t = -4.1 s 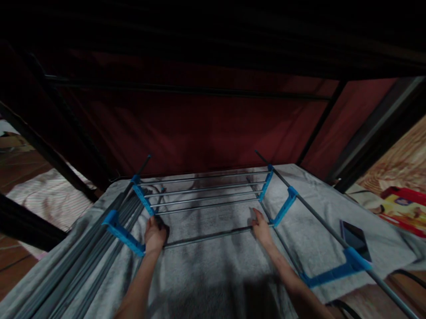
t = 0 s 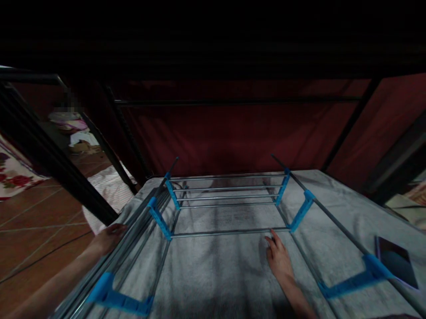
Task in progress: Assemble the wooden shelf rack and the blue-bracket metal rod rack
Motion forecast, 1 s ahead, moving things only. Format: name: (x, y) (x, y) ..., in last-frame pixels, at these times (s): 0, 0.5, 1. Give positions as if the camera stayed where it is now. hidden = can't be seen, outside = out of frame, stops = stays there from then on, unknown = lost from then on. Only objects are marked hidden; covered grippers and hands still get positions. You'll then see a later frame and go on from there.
gray metal rod: hidden (164, 169) (197, 184)

